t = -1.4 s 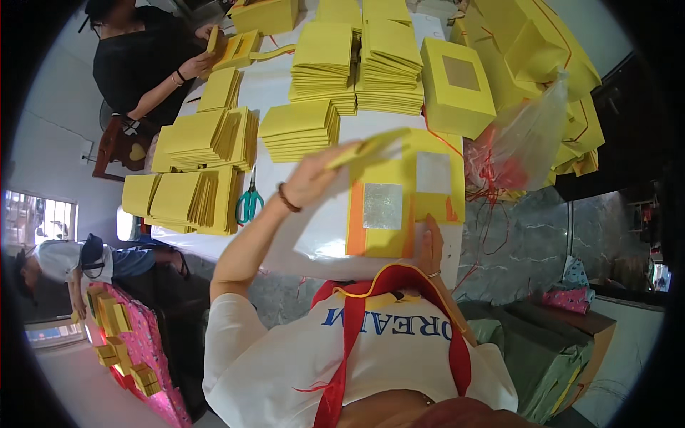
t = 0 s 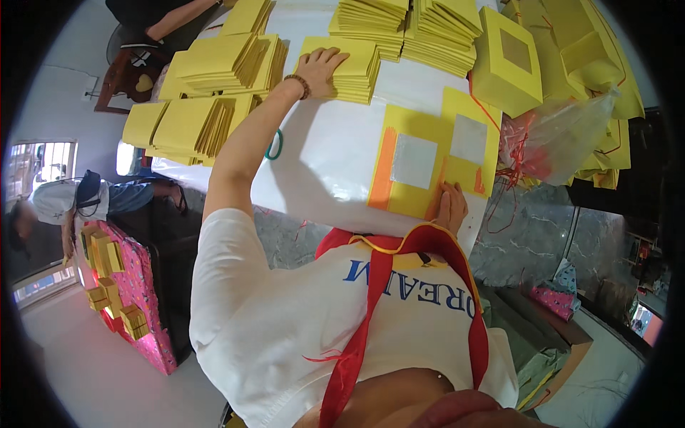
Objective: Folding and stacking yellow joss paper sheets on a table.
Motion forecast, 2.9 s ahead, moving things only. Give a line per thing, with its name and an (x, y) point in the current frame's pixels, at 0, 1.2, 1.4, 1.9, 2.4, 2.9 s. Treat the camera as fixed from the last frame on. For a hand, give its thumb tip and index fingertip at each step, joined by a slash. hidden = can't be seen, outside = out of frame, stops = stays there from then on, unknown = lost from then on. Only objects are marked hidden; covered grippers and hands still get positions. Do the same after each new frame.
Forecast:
left hand: (330, 84)/(346, 55) (385, 158)/(370, 137) (384, 164)/(372, 139) stops
right hand: (443, 198)/(443, 185) (434, 188)/(445, 173) (436, 185)/(445, 169) (446, 186)/(456, 172) (437, 190)/(446, 173) (435, 192)/(442, 175)

